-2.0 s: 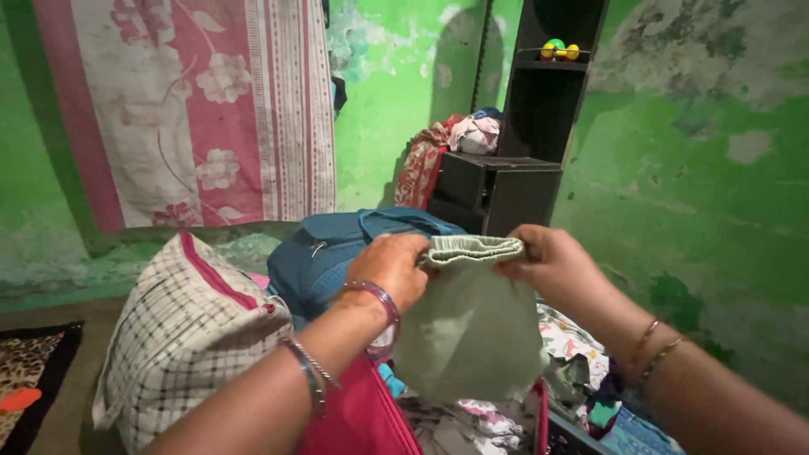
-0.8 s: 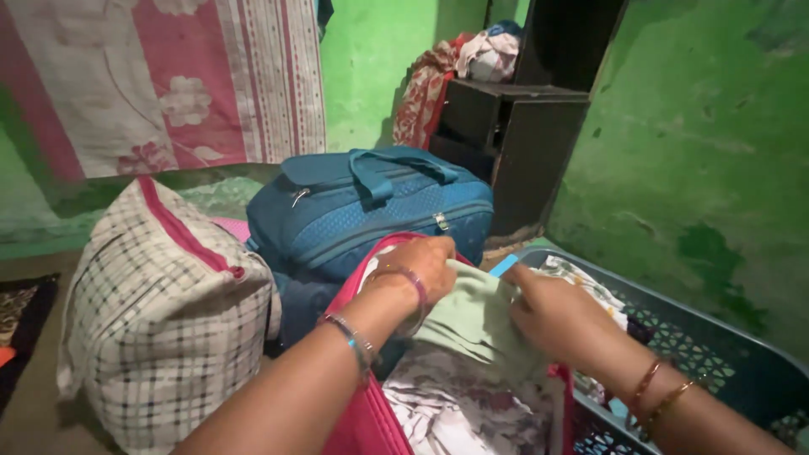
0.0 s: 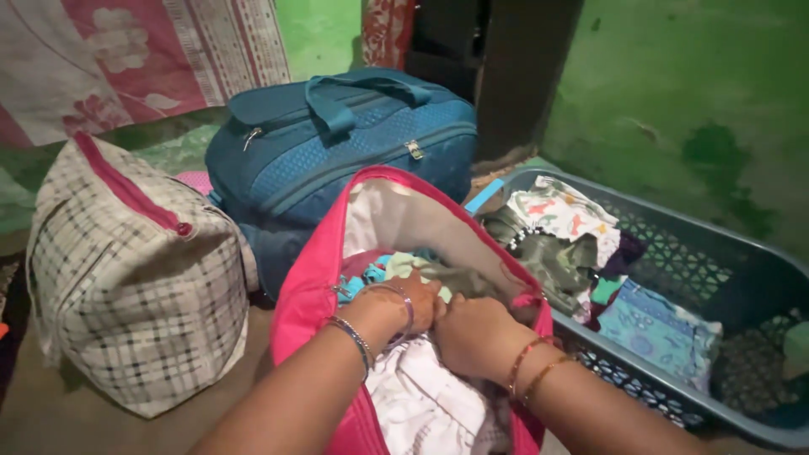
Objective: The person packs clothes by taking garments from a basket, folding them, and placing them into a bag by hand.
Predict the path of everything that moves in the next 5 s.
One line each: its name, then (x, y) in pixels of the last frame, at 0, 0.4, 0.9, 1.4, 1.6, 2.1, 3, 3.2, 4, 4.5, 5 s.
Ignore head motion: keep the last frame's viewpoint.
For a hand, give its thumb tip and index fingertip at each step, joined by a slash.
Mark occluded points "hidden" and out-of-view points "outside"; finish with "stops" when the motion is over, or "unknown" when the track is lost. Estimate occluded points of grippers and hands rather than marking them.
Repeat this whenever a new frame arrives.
light green baby shorts: (436, 281) (420, 273) (435, 283) stops
giraffe-print baby shirt with green collar: (559, 211) (559, 211) (559, 211) (559, 211) (559, 211) (578, 216) (612, 211) (646, 196) outside (678, 189) outside
left hand: (428, 311)/(432, 292) (416, 326)/(434, 287) (417, 223)/(400, 226) (613, 233)/(613, 224) (605, 235)/(601, 231) (526, 215)/(515, 208) (580, 213)/(577, 203) (618, 161)/(612, 155) outside outside outside
right hand: (452, 334)/(450, 307) (463, 323)/(453, 315) (653, 270)/(647, 266) (684, 265)/(670, 259) (652, 292)/(647, 290) (647, 293)/(644, 292) (637, 298)/(634, 297) (648, 280)/(643, 261) (736, 205)/(707, 187) (765, 92)/(770, 12) outside

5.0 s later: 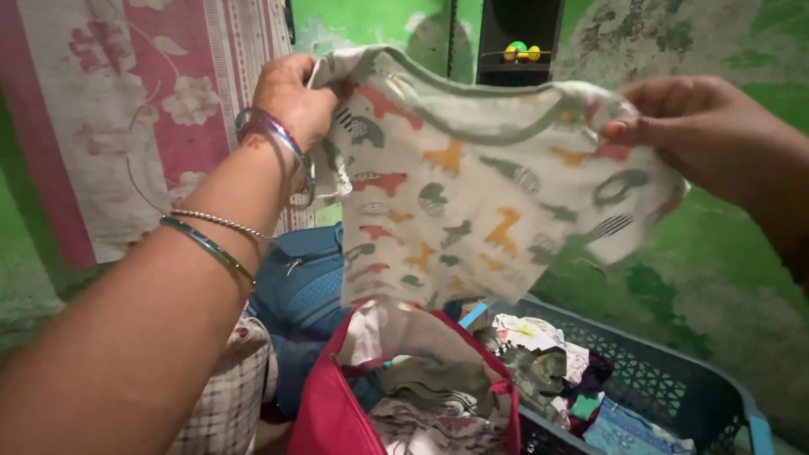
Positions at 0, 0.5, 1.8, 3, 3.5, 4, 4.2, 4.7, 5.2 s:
giraffe-print baby shirt with green collar: (468, 196) (451, 248) (474, 277) (441, 260) (383, 349) (410, 318) (437, 332) (382, 393) (392, 379)
pink zippered bag: (404, 398) (404, 398) (404, 398) (404, 398) (404, 398) (404, 398) (412, 436) (408, 437) (422, 437)
left hand: (345, 89)/(343, 80) (346, 101)/(347, 128) (422, 171)/(429, 151) (418, 249)/(441, 272) (338, 291)/(405, 274) (349, 275)/(411, 273) (378, 324)/(381, 310) (335, 346)/(348, 334) (352, 345)/(364, 329)
right hand: (614, 123)/(607, 124) (630, 108)/(607, 117) (486, 178)/(493, 167) (449, 143)/(447, 132) (408, 353)/(385, 339) (422, 261)/(430, 237) (423, 285)/(432, 267) (391, 354)/(399, 320) (363, 435)/(364, 392)

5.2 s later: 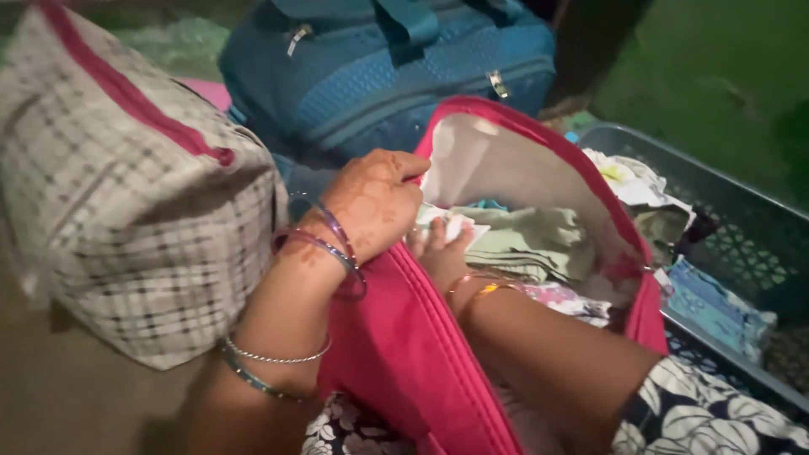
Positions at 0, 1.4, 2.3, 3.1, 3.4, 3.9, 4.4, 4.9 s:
giraffe-print baby shirt with green collar: (442, 225) (430, 245) stops
white baby shorts with colorful prints: (622, 174) (622, 174) (622, 174) (622, 174) (630, 182) (723, 206) (781, 235) outside
pink zippered bag: (487, 303) (469, 326) (383, 258) stops
left hand: (409, 188)/(425, 160) (409, 249)/(402, 233) (765, 245)/(748, 234) (665, 217)/(653, 184) (669, 216)/(655, 200) (704, 174)/(714, 171) (767, 191)/(780, 192) outside
right hand: (401, 285)/(400, 235) (522, 442)/(487, 302) (757, 264)/(743, 256) (739, 293)/(731, 296) (735, 293)/(714, 288) (797, 252)/outside outside outside

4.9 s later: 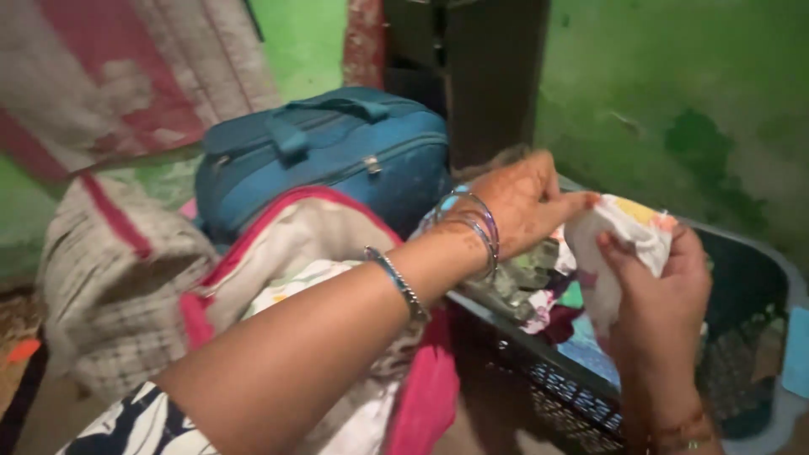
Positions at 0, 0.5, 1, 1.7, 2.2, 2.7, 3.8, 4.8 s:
white baby shorts with colorful prints: (613, 259) (457, 286) (356, 271) (247, 233) (356, 255) (359, 303) (341, 285) (341, 285)
left hand: (593, 214)/(546, 210) (397, 225)/(389, 203) (144, 179)/(172, 126) (181, 166)/(194, 104) (248, 228)/(240, 192) (252, 279)/(259, 272) (300, 360)/(304, 339) (567, 264)/(557, 234)
right hand: (604, 241)/(627, 216) (474, 242)/(475, 214) (381, 115)/(385, 146) (222, 140)/(241, 115) (334, 190)/(348, 200) (327, 297)/(350, 277) (413, 249)/(409, 238) (610, 305)/(607, 304)

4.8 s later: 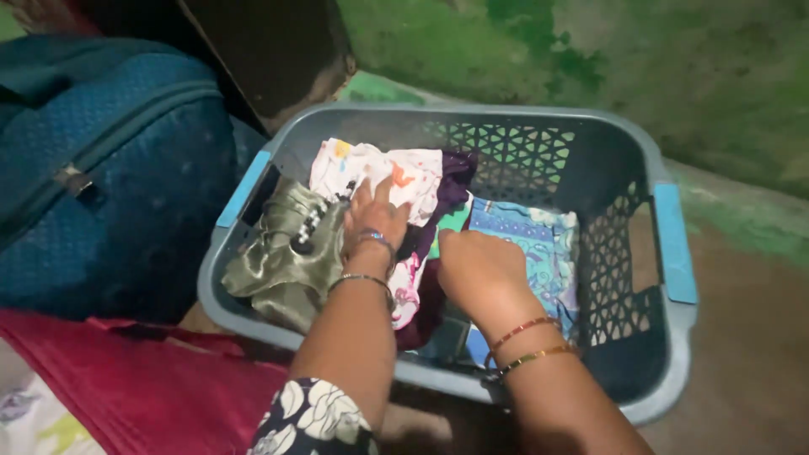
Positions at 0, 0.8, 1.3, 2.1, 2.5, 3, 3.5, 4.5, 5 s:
white baby shirt with orange animal print: (367, 171) (373, 178) (457, 185) (459, 235) (467, 222) (498, 220) (514, 239) (264, 268) outside
left hand: (409, 207)/(388, 174) (387, 188)/(367, 175) (467, 204)/(501, 177) (416, 174)/(425, 149) (434, 170)/(452, 165) (437, 182)/(439, 178) (450, 226)/(448, 225) unknown
right hand: (456, 260)/(454, 255) (450, 266)/(450, 262) (513, 194)/(525, 166) (495, 174)/(473, 184) (510, 168)/(514, 157) (566, 152)/(591, 149) (573, 155)/(565, 154) unknown

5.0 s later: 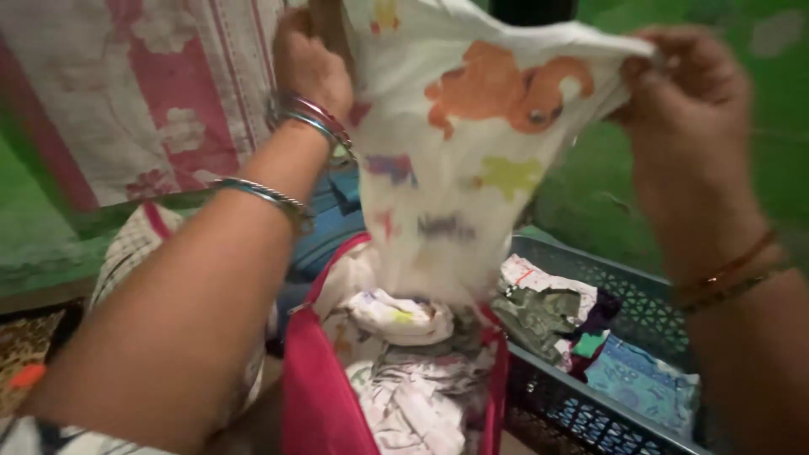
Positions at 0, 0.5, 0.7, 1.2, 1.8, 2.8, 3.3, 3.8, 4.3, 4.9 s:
white baby shirt with orange animal print: (461, 145) (429, 379) (429, 381) (417, 351) (432, 291) (416, 259) (428, 292) (424, 315) (416, 316) (394, 318)
pink zippered bag: (394, 360) (394, 360) (394, 360) (394, 360) (394, 360) (394, 360) (394, 360) (431, 368) (433, 376) (420, 389)
left hand: (321, 17)/(339, 6) outside (362, 439)/(373, 428) (374, 376)/(363, 322) (332, 255)/(340, 220) (392, 198)/(391, 198) (417, 238)/(401, 212) (371, 290)/(375, 276) (373, 332)/(379, 312) (361, 368)/(367, 358)
right hand: (631, 59)/(637, 50) (560, 443)/outside (545, 357)/(525, 357) (456, 356)/(453, 309) (527, 240)/(509, 208) (481, 196)/(458, 206) (434, 283)/(430, 250) (380, 372)/(372, 331) (368, 371)/(368, 320) (368, 386)/(363, 350)

